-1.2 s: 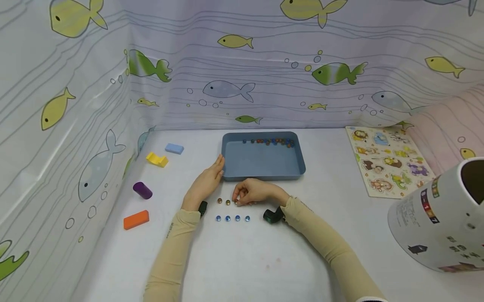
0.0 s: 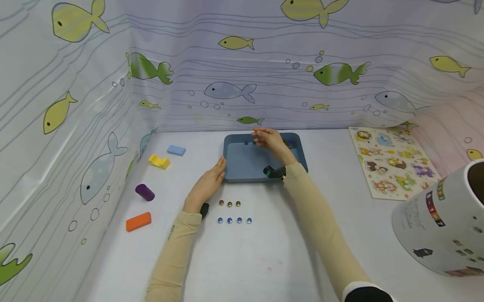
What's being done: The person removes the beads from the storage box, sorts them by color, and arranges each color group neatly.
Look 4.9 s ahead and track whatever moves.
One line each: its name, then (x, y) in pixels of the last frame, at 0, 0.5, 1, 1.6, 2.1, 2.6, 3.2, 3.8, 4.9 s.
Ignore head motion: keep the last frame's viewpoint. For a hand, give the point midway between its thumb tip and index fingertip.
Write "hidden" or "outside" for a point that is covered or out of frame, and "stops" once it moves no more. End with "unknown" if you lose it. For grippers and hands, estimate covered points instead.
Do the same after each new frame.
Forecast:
amber glass bead: hidden hidden (257, 145) (260, 149) (250, 169) (245, 200) stops
right hand: (250, 130) (249, 139) (251, 144) (254, 152) (247, 173) (239, 200) (237, 197) (264, 140) (262, 146)

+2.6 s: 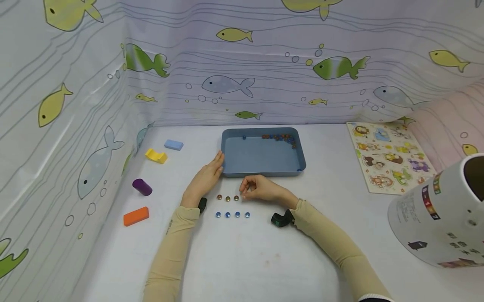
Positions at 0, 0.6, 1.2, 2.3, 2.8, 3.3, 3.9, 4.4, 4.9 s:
amber glass bead: hidden hidden hidden (265, 140) (265, 144) (259, 162) (255, 196) stops
right hand: (237, 195) (235, 192) (262, 135) (260, 141) (260, 144) (255, 163) (251, 196) (251, 197) (263, 159)

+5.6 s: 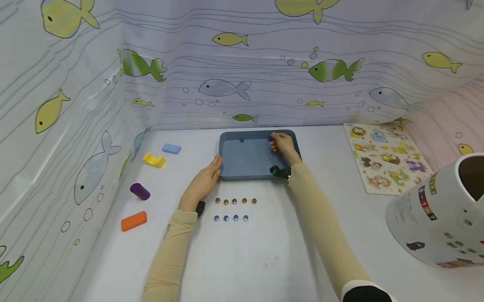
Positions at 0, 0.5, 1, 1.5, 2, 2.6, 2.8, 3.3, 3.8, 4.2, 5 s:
amber glass bead: hidden (271, 141) (269, 146) (267, 146) (265, 169) (264, 201) stops
right hand: (268, 134) (267, 142) (264, 147) (264, 147) (262, 171) (259, 205) (258, 204) (260, 199) (271, 168) (273, 148) (273, 135)

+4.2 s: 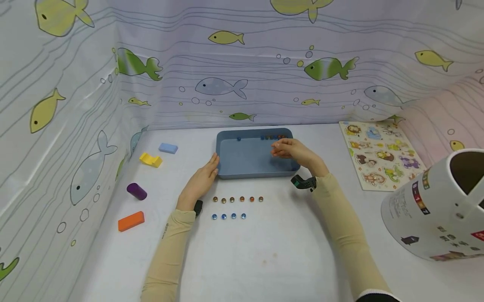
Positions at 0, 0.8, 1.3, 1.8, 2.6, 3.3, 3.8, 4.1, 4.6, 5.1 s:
amber glass bead: hidden hidden hidden hidden (244, 138) (249, 144) (259, 149) (267, 166) (270, 194) (269, 197)
right hand: (269, 146) (270, 133) (269, 130) (262, 139) (238, 137) (245, 144) (254, 150) (263, 168) (266, 196) (263, 202)

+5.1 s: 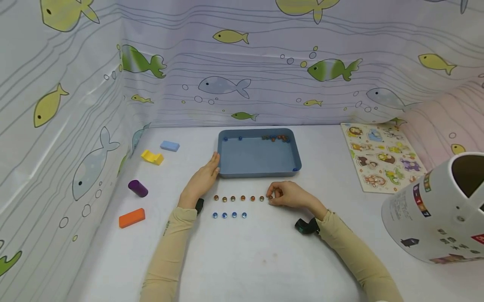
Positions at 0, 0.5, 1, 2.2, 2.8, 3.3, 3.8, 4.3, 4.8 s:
amber glass bead: hidden hidden hidden (263, 138) (265, 143) (264, 138) (271, 139) (280, 152) (283, 183)
right hand: (264, 201) (270, 187) (273, 149) (258, 136) (260, 144) (260, 139) (266, 139) (276, 153) (280, 185)

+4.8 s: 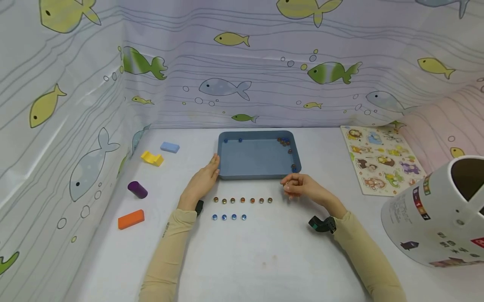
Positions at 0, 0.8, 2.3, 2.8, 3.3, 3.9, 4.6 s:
amber glass bead: (283, 185) (279, 200) stops
amber glass bead: hidden hidden hidden hidden hidden (263, 145) (279, 136)
right hand: (279, 186) (272, 202) (272, 159) (273, 135) (263, 133) (258, 144) (275, 137)

